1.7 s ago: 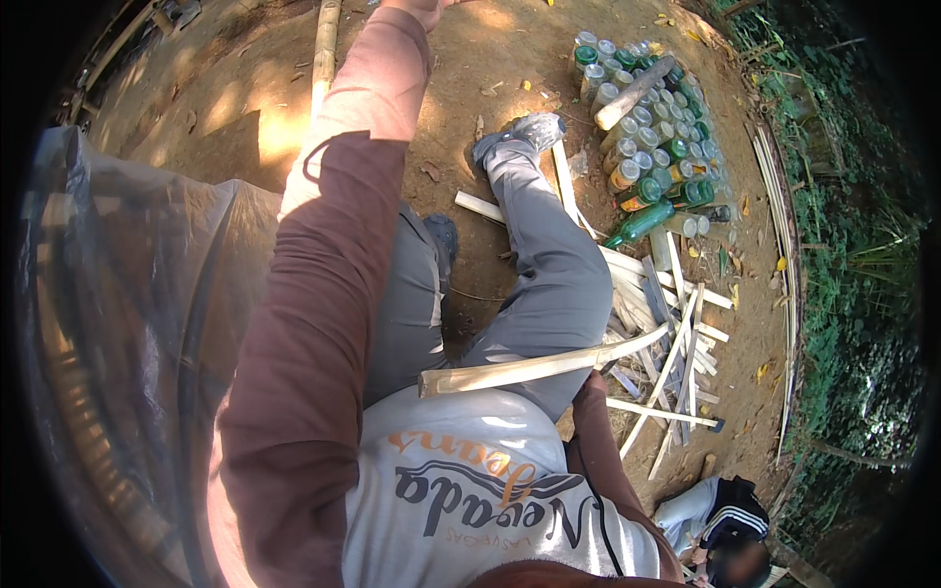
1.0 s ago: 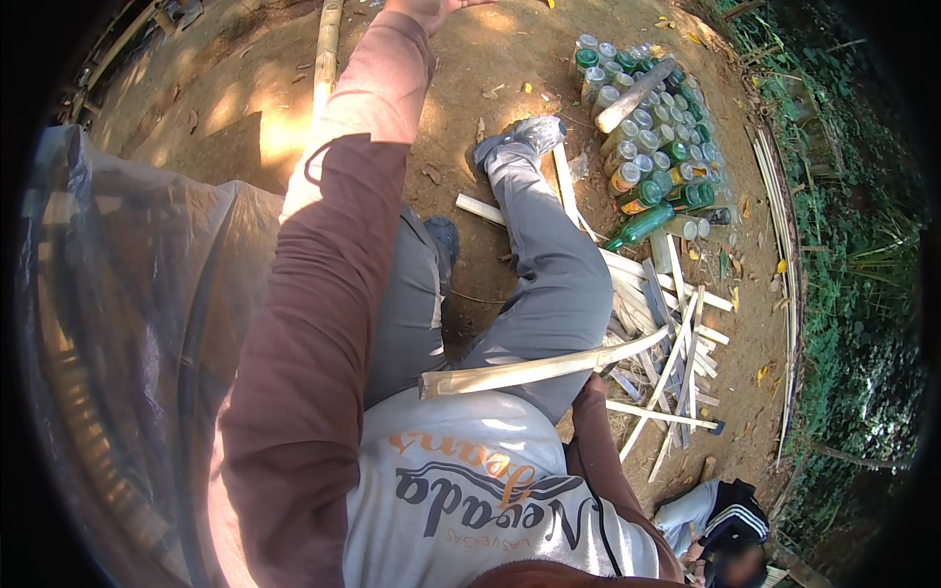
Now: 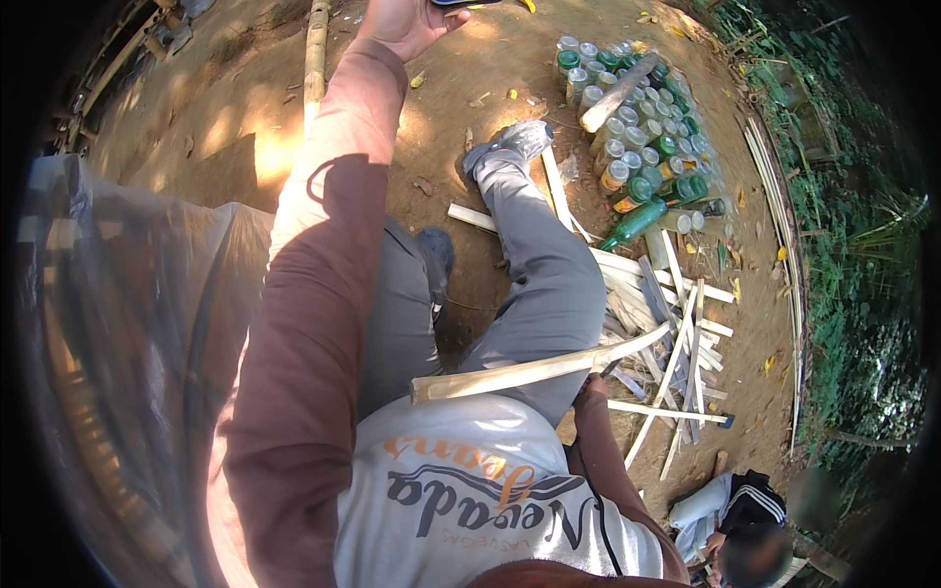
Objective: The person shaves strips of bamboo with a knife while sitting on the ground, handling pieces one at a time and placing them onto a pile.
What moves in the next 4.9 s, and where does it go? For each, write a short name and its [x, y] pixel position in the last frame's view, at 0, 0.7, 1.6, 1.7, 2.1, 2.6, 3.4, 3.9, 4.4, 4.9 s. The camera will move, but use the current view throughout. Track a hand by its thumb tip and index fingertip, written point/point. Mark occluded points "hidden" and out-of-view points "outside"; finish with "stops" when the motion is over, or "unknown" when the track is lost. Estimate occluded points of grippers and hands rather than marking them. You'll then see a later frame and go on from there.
black smartphone: [462, 3] [560, 95] [607, 156] [604, 151] [609, 158] [627, 168] [634, 160] stops
long wide bamboo strip: [541, 369] [541, 369] [541, 369] [541, 369] [541, 369] [541, 369] [565, 323] [544, 317] [539, 309] [544, 308]
long-bladed knife: hidden [597, 375] [610, 368] [604, 371] [595, 395] [594, 392] [619, 339] [600, 337] [631, 334] [596, 310]
left hand: outside [554, 81]/[568, 95] [599, 137]/[592, 144] [594, 141]/[588, 146] [583, 160]/[589, 155] [603, 162]/[594, 152] [462, 341]/[489, 318] [435, 335]/[443, 316] [444, 316]/[445, 290] [451, 312]/[454, 288]
right hand: [589, 370]/[588, 376] [578, 378]/[577, 385] [580, 388]/[579, 397] [577, 390]/[577, 399] [568, 407]/[568, 417] [568, 407]/[568, 416] [595, 383]/[592, 394] [591, 386]/[594, 393] [613, 361]/[614, 369] [595, 353]/[597, 359]

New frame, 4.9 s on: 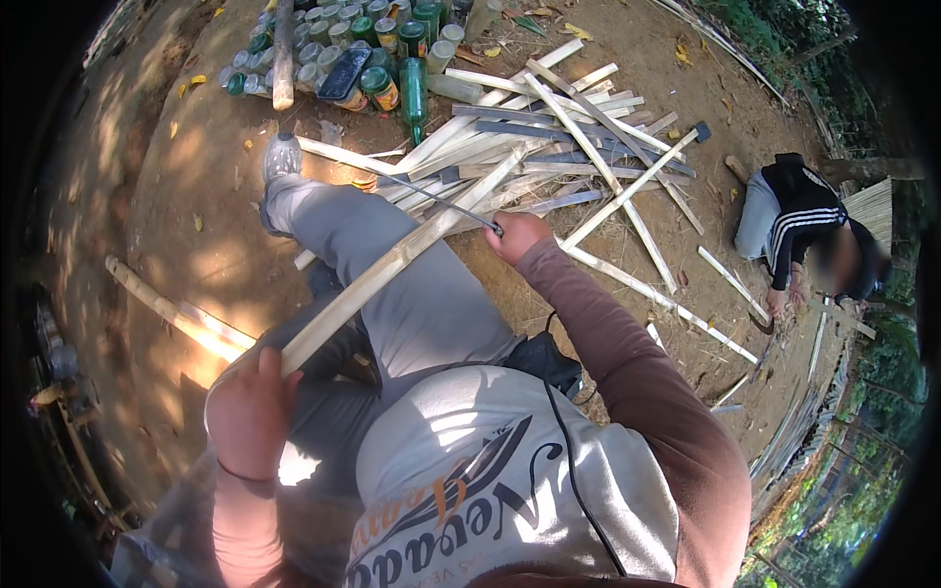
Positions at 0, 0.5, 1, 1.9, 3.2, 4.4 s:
long wide bamboo strip: [397, 259] [388, 268] [334, 314] [340, 312] [327, 321] [324, 339]
long-bladed knife: [445, 203] [438, 215] [478, 173] [498, 173] [513, 161] [557, 154]
left hand: [292, 382]/[269, 372] [281, 386]/[261, 378] [279, 375]/[268, 374] [275, 382]/[264, 375] [276, 396]/[261, 387] [259, 425]/[244, 412]
right hand: [486, 233]/[498, 232] [481, 234]/[494, 235] [508, 208]/[517, 210] [519, 199]/[531, 204] [531, 190]/[540, 193] [565, 191]/[569, 204]

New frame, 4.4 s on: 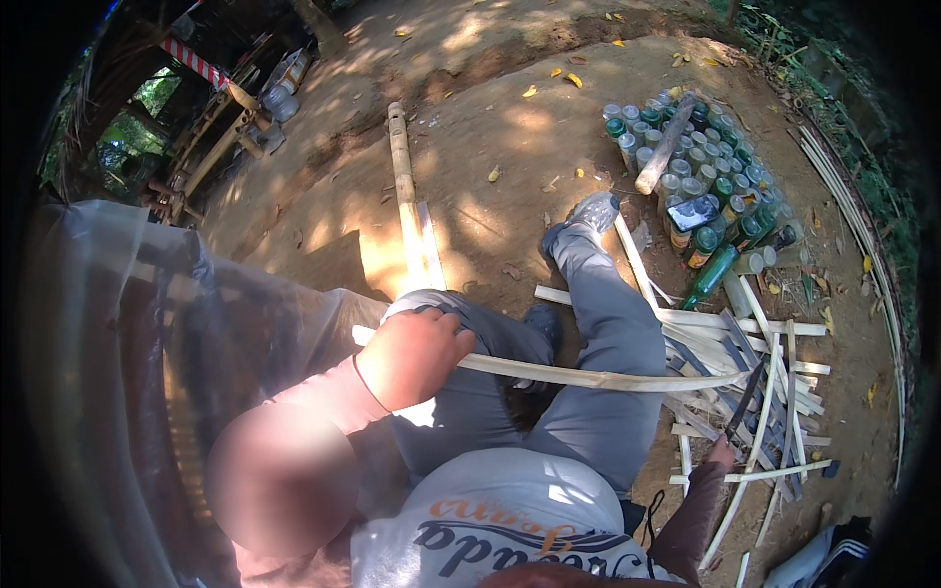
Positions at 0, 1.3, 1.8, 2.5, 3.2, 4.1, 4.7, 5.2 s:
long wide bamboo strip: [551, 373] [577, 384] [577, 384] [611, 386] [608, 389] [564, 385] [567, 385] [593, 381]
long-bladed knife: [744, 403] [654, 390] [681, 386] [664, 389] [733, 407] [688, 389] [688, 394] [722, 398]
left hand: [448, 364]/[452, 345] [553, 398]/[523, 375] [554, 396]/[523, 378] [552, 396]/[523, 376] [540, 390]/[512, 369] [524, 392]/[500, 368] [527, 394]/[503, 371] [520, 388]/[496, 366]
right hand: [724, 432]/[716, 443] [662, 435]/[670, 447] [683, 431]/[683, 447] [666, 429]/[666, 446] [707, 431]/[698, 448] [689, 440]/[682, 458] [678, 435]/[675, 452] [702, 431]/[692, 449]

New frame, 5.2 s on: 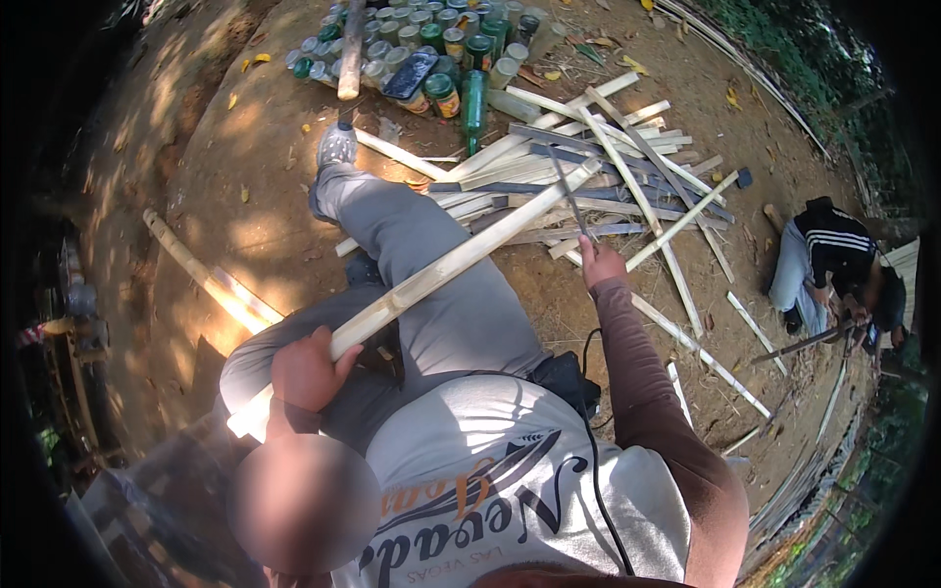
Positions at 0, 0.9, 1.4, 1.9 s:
long wide bamboo strip: [415, 288] [425, 276] [408, 314] [408, 313]
long-bladed knife: [570, 198] [535, 198] [514, 233] [571, 202]
left hand: [358, 349]/[325, 350] [356, 346]/[324, 346] [305, 390]/[281, 378] [306, 386]/[283, 374]
right hand: [574, 242]/[583, 261] [551, 242]/[563, 255] [560, 256]/[573, 273] [583, 243]/[586, 264]

